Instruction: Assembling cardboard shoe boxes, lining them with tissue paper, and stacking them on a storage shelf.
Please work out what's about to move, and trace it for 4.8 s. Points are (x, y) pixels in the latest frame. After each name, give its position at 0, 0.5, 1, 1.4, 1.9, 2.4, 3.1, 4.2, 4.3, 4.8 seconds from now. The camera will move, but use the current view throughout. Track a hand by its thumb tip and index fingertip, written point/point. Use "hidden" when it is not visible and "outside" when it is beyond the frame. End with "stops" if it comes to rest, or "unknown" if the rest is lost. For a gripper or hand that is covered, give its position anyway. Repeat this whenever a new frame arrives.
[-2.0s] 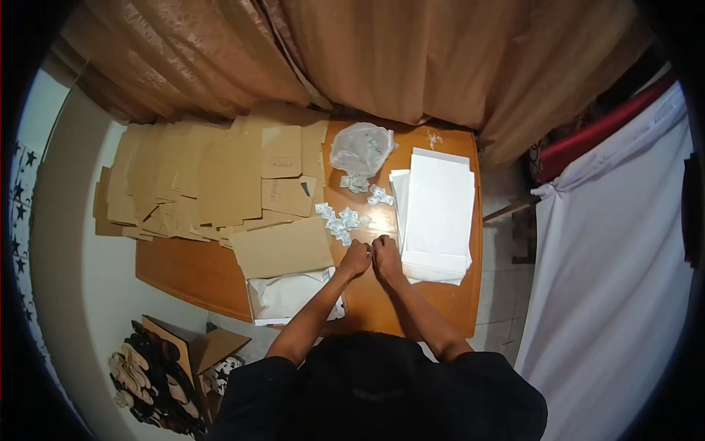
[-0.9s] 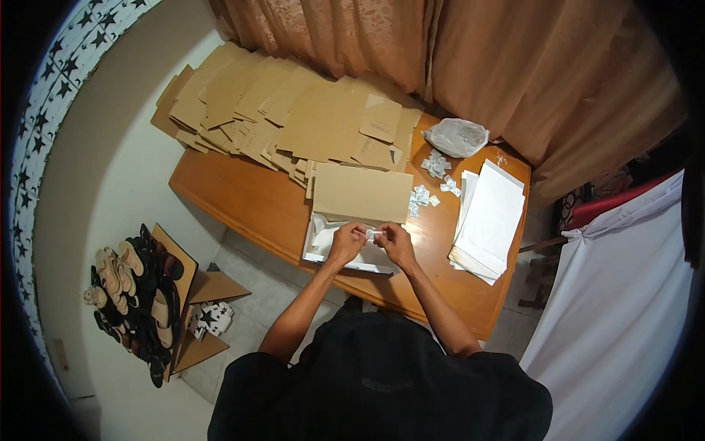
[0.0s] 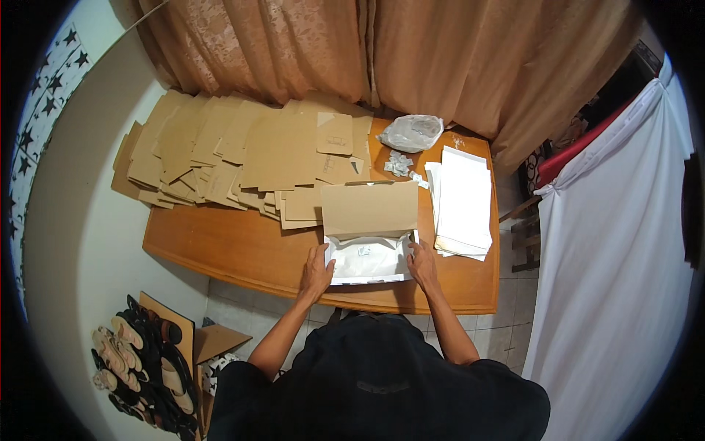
left hand: (332, 260)/(325, 246) (341, 189)/(342, 171) (342, 232)/(353, 222) (353, 280)/(358, 262) (353, 279)/(359, 269) (339, 273)/(333, 258) (325, 263)/(320, 257) (359, 285)/(363, 277) stops
right hand: (410, 256)/(411, 246) (393, 196)/(395, 174) (398, 233)/(401, 221) (394, 275)/(395, 259) (383, 280)/(383, 269) (384, 282)/(383, 276) (383, 282)/(383, 277) (379, 290)/(373, 281) stops

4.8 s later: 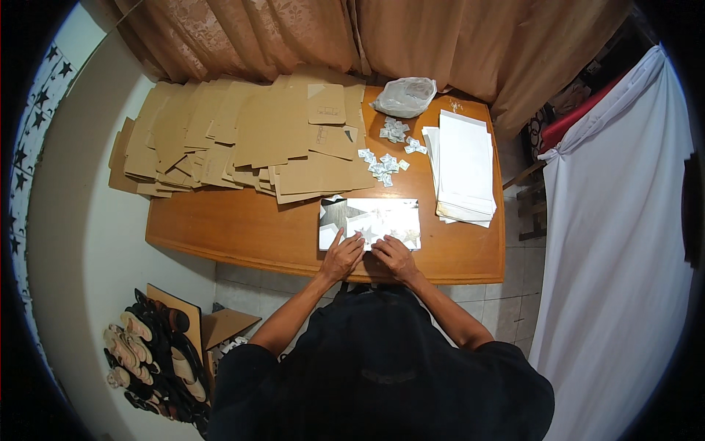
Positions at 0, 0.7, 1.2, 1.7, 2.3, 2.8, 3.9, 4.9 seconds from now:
white shoe box with black stars: (369, 225) (368, 224) (368, 225) (353, 255) (142, 338) hidden hidden hidden
left hand: (363, 254)/(363, 247) (371, 259)/(367, 250) (413, 270)/(388, 255) (374, 286)/(341, 284) (211, 353)/(170, 362) unknown
right hand: (380, 258)/(375, 250) (387, 237)/(384, 217) (405, 218)/(413, 181) (395, 263)/(377, 229) (223, 287)/(173, 243) unknown

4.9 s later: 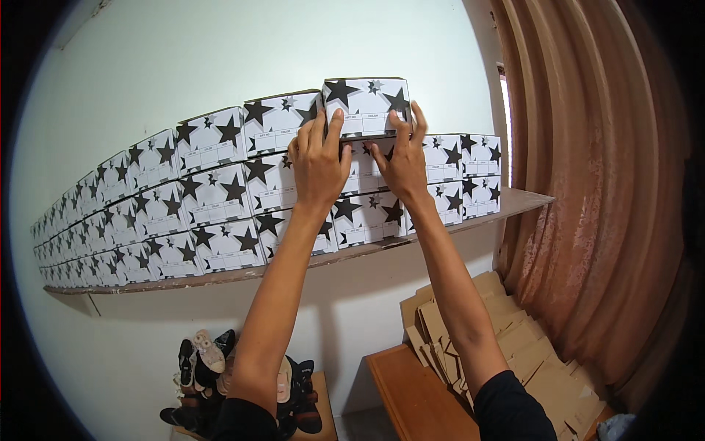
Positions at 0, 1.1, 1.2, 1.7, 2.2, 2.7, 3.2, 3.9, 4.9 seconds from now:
plain brown cardboard shoe box: (555, 403) (555, 403) (555, 403) (555, 403) (555, 403) (551, 402) (558, 424) hidden hidden
left hand: (345, 151)/(338, 115) (370, 201)/(352, 158) (383, 260)/(368, 215) (443, 408)/(442, 393) (498, 433)/(503, 420) (510, 435)/(526, 416) (535, 409)/(554, 400) outside unknown
right hand: (373, 145)/(393, 116) (380, 198)/(399, 151) (402, 242)/(425, 193) (479, 427)/(497, 414) outside (536, 432)/(536, 433) (557, 436)/(563, 434) unknown

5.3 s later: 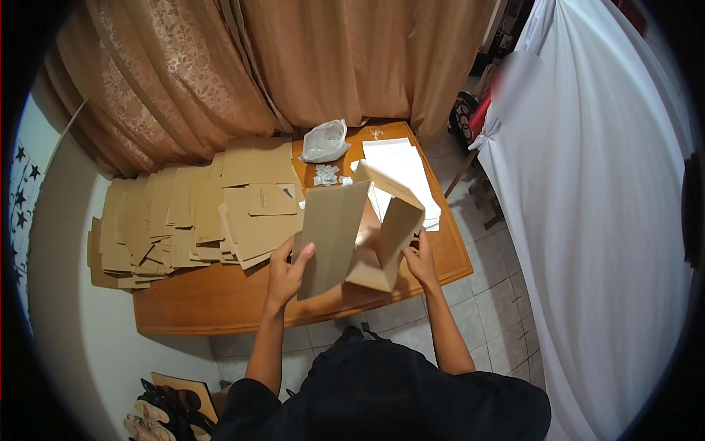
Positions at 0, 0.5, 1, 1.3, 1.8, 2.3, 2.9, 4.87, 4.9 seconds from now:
plain brown cardboard shoe box: (358, 232) (365, 235) (353, 208) (345, 231) (357, 239) (356, 245) (351, 255) stops
left hand: (310, 247)/(314, 243) (338, 295)/(357, 281) (331, 256)/(318, 240) (316, 240)/(318, 238) (327, 251)/(317, 228) (327, 254)/(317, 227) (348, 261)/(323, 240) (356, 260)/(344, 243) (356, 260)/(344, 243)
right hand: (402, 249)/(407, 228) (424, 218)/(403, 214) (422, 222)/(406, 209) (403, 241)/(390, 240) (389, 241)/(381, 223) (372, 237)/(380, 227) (357, 253)/(366, 231) (363, 226)/(350, 219) (363, 228)/(351, 222)

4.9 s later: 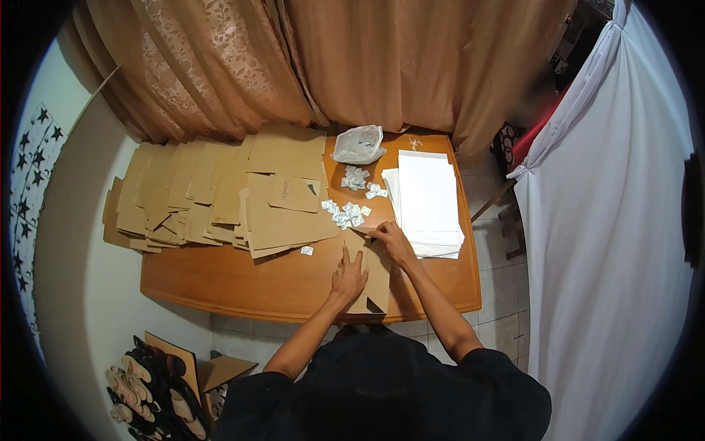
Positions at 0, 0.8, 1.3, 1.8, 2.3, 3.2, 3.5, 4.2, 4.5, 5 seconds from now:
plain brown cardboard shoe box: (366, 271) (367, 273) (369, 270) (368, 271) (367, 272) (371, 271) (370, 272) (367, 269) (372, 234) (363, 234)
left hand: (367, 273)/(359, 253) (367, 272)/(359, 253) (364, 274)/(359, 252) (361, 290)/(369, 283) (362, 291)/(367, 284) (365, 291)/(352, 261) (363, 282)/(349, 255) (357, 245)/(349, 218) (344, 237)/(323, 209) (328, 265)/(307, 239)
right hand: (382, 242)/(370, 233) (375, 257)/(364, 246) (378, 282)/(377, 273) (377, 301)/(379, 298) (381, 289)/(387, 287) (383, 285)/(402, 267) (386, 281)/(398, 272) (399, 278)/(388, 288) (404, 259)/(423, 246) (396, 270)/(417, 242)

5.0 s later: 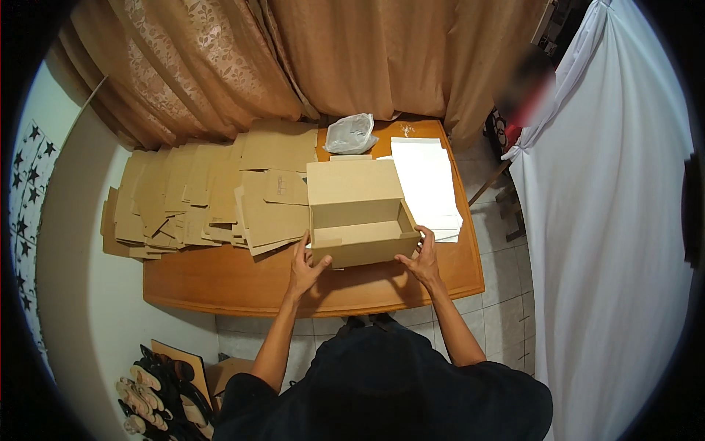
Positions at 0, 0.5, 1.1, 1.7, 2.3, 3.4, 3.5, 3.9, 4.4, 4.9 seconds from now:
plain brown cardboard shoe box: (360, 223) (357, 243) (356, 241) stops
white tissue paper sheet: (425, 183) (425, 183) (425, 183) (425, 183) (425, 183) (422, 191) (422, 195) (426, 200) (429, 197) (438, 185)
left hand: (327, 256)/(304, 232) (331, 283)/(314, 261) (321, 278)/(315, 268) (320, 274)/(312, 260) (409, 234)/(401, 223) (408, 226)/(404, 208) (412, 235)/(404, 215) (406, 232)/(404, 216) (407, 228)/(398, 214) (427, 203)/(414, 194)
right hand: (396, 257)/(415, 227) (392, 278)/(404, 254) (390, 273)/(402, 253) (393, 267)/(408, 250) (440, 237)/(451, 224) (444, 220)/(449, 209) (445, 225)/(451, 214) (449, 227)/(456, 219) (441, 231)/(450, 217) (459, 207)/(436, 222)

